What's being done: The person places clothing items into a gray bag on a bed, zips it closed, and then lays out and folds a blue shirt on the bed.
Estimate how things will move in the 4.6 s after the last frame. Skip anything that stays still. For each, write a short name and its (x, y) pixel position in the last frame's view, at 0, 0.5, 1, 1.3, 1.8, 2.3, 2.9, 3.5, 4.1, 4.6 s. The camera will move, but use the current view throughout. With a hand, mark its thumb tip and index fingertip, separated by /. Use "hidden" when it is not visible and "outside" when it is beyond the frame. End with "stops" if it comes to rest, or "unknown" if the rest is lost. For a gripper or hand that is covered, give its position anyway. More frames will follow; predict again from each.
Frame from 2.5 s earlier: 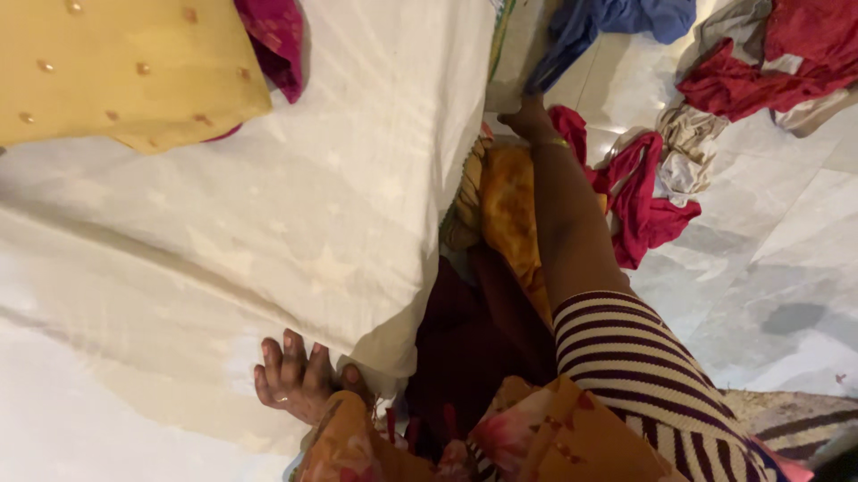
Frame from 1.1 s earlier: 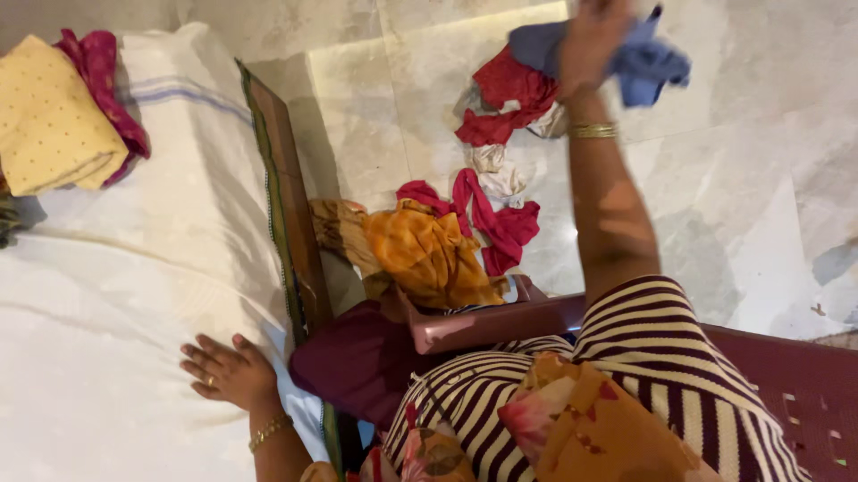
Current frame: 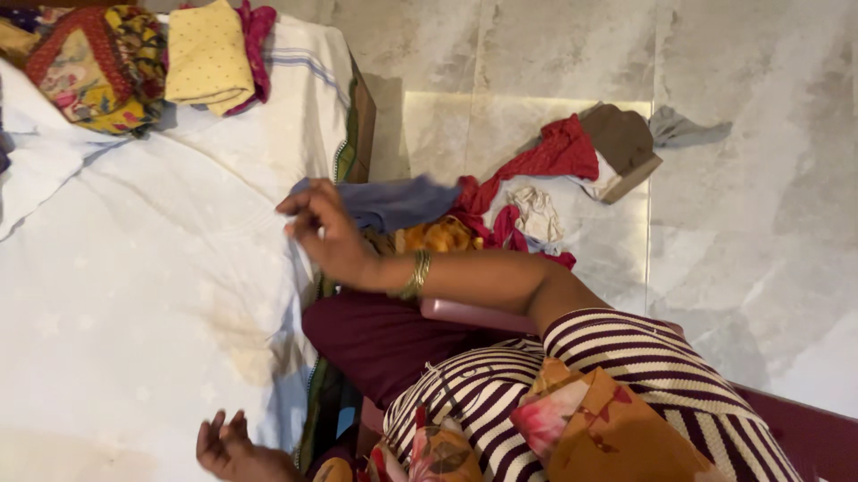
blue sleeveless shirt: (382, 204) (258, 320) (271, 392) (296, 378) (357, 396) (403, 447) outside (160, 323) (170, 306) (158, 322)
left hand: (219, 431)/(207, 426) (229, 380)/(226, 356) (226, 446)/(199, 424) outside/(260, 479) outside/(316, 479) outside outside (274, 456)/(265, 458) (251, 454)/(225, 477) outside
right hand: (292, 235)/(286, 218) (321, 343)/(286, 308) unknown

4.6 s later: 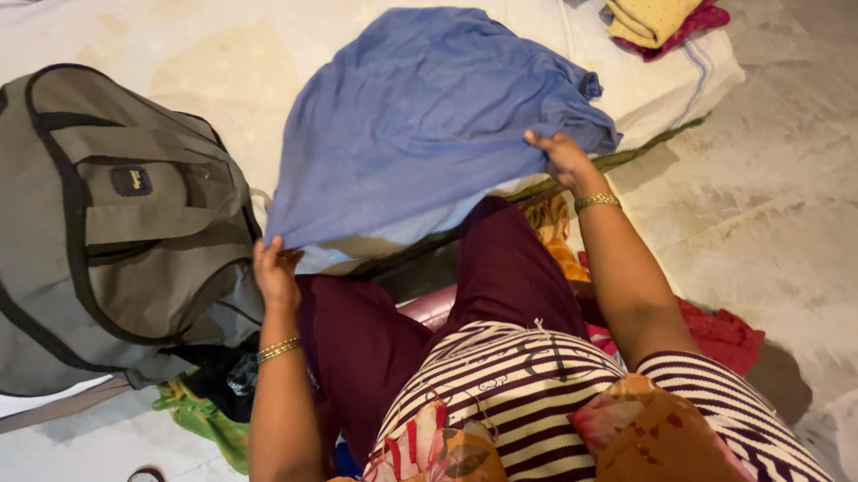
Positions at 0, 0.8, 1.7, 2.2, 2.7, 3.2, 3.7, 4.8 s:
blue sleeveless shirt: (432, 120) (457, 131) (451, 125) (416, 55) (415, 104) (420, 111) stops
gray duffel bag: (114, 225) (114, 225) (114, 225) (114, 225) (114, 225) (40, 270) (29, 265) (89, 226)
left hand: (278, 239)/(277, 235) (237, 266)/(239, 250) (127, 122)/(132, 107) (193, 239)/(194, 251) (289, 287)/(288, 285) (206, 303)/(216, 288) (121, 318)/(141, 288) (218, 279)/(220, 261)
right hand: (527, 133)/(525, 137) (657, 82)/(646, 76) unknown

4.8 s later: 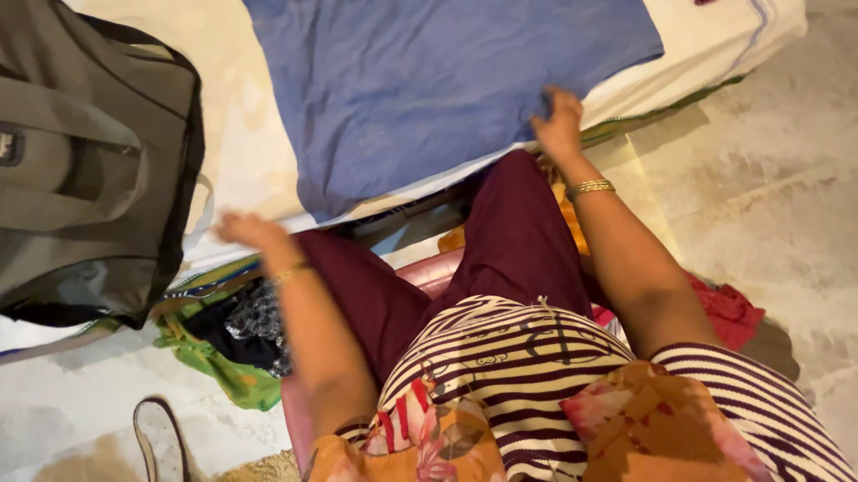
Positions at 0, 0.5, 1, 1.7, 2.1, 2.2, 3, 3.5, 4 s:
blue sleeveless shirt: (442, 80) (449, 68) (456, 78) (443, 91) (457, 119) (457, 123) (433, 123) stops
left hand: (212, 233)/(216, 214) (350, 188)/(296, 201) (332, 193)/(320, 203) (306, 223)/(296, 230) (313, 250)/(285, 226) (309, 259)/(288, 246) (316, 296)/(313, 292) (317, 296)/(313, 297) (319, 298)/(318, 305)
right hand: (528, 123)/(542, 88) (538, 131)/(536, 140) (541, 129)/(551, 133) (555, 134)/(570, 140) (561, 174)/(574, 180) (562, 180)/(576, 186) (552, 161)/(567, 183) (624, 98)/(630, 103) (625, 93)/(636, 98)

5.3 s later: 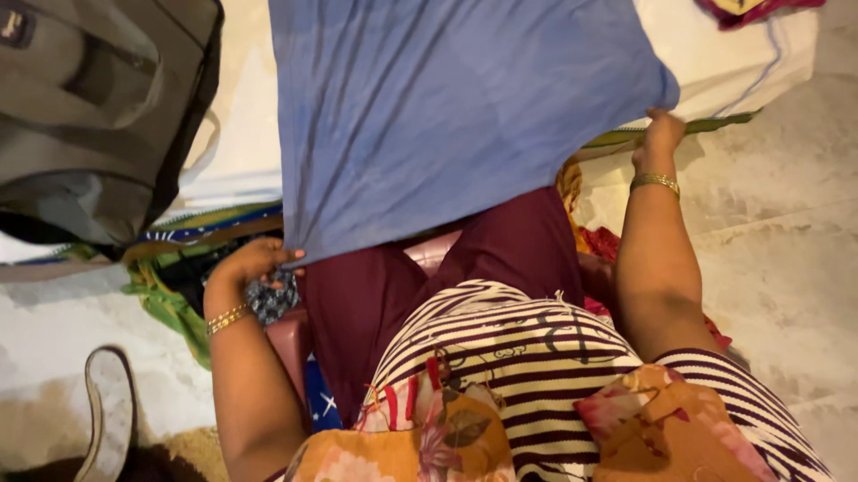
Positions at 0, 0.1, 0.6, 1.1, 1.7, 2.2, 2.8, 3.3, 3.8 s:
left hand: (302, 254)/(300, 260) (301, 254)/(298, 259) (321, 266)/(309, 229) (318, 271)/(328, 250) (276, 262)/(280, 252) (267, 232)/(265, 222) (263, 178)/(249, 172) (288, 188)/(279, 196) (269, 206)/(260, 210)
right hand: (650, 100)/(652, 100) (630, 92)/(636, 89) (530, 208)/(524, 196) (545, 195)/(540, 185) (575, 196)/(572, 190) (575, 172)/(567, 164) (661, 111)/(667, 110) (649, 106)/(644, 106) (698, 107)/(686, 122)

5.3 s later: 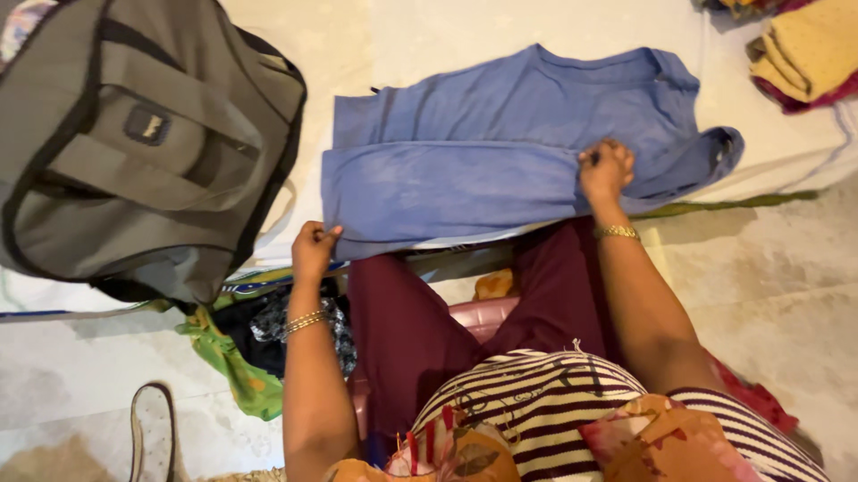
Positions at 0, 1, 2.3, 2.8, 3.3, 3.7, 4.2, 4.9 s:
blue sleeveless shirt: (516, 158) (527, 153) (517, 151) (509, 157) (499, 157) (509, 167) (516, 170) (499, 173)
left hand: (339, 230)/(323, 232) (367, 248)/(359, 253) (330, 267)/(319, 263) (341, 275)/(336, 277) (340, 267)/(337, 266) (336, 292)/(330, 276) (352, 314)/(345, 302) (401, 163)/(378, 139)
right hand: (579, 157)/(589, 154) (591, 118)/(595, 116) (789, 115)/(779, 125) (757, 133)/(780, 134) (590, 171)/(607, 150) (635, 170)/(648, 166) (629, 203)/(639, 193) (493, 129)/(502, 99)

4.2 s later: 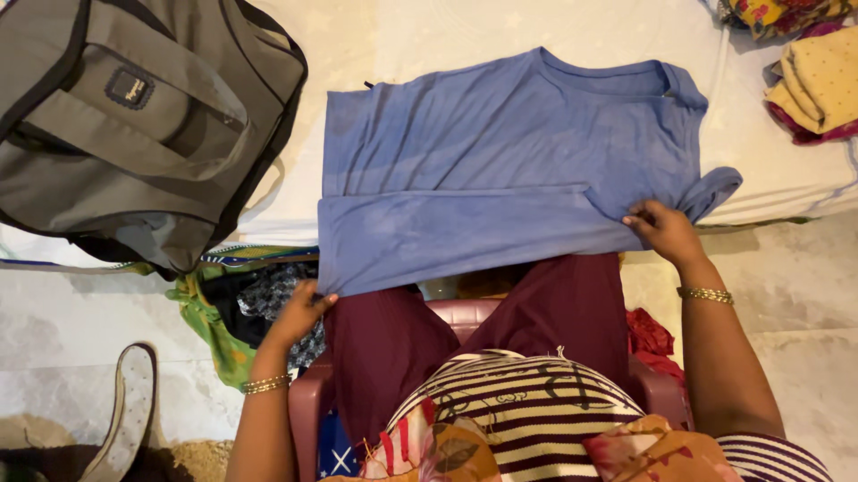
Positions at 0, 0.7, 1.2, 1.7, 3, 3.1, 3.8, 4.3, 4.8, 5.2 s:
blue sleeveless shirt: (516, 174) (497, 173) (509, 169) (514, 171) (503, 203) (506, 202) (511, 193) (508, 206) (509, 197) (534, 132)
left hand: (333, 299)/(327, 286) (400, 152)/(380, 125) (358, 112)/(329, 99) (314, 116)/(309, 104) (326, 240)/(316, 243) (328, 232)/(315, 236) (338, 235)/(338, 230) (320, 223)/(325, 216) (282, 179)/(292, 170) (299, 135)/(301, 132)
right hand: (626, 221)/(637, 212) (497, 129)/(510, 100) (532, 93)/(556, 73) (542, 79)/(563, 63) (607, 206)/(606, 199) (630, 182)/(629, 177) (689, 116)/(703, 118) (761, 187)/(750, 198) (753, 134)/(761, 129) (807, 83)/(823, 80)

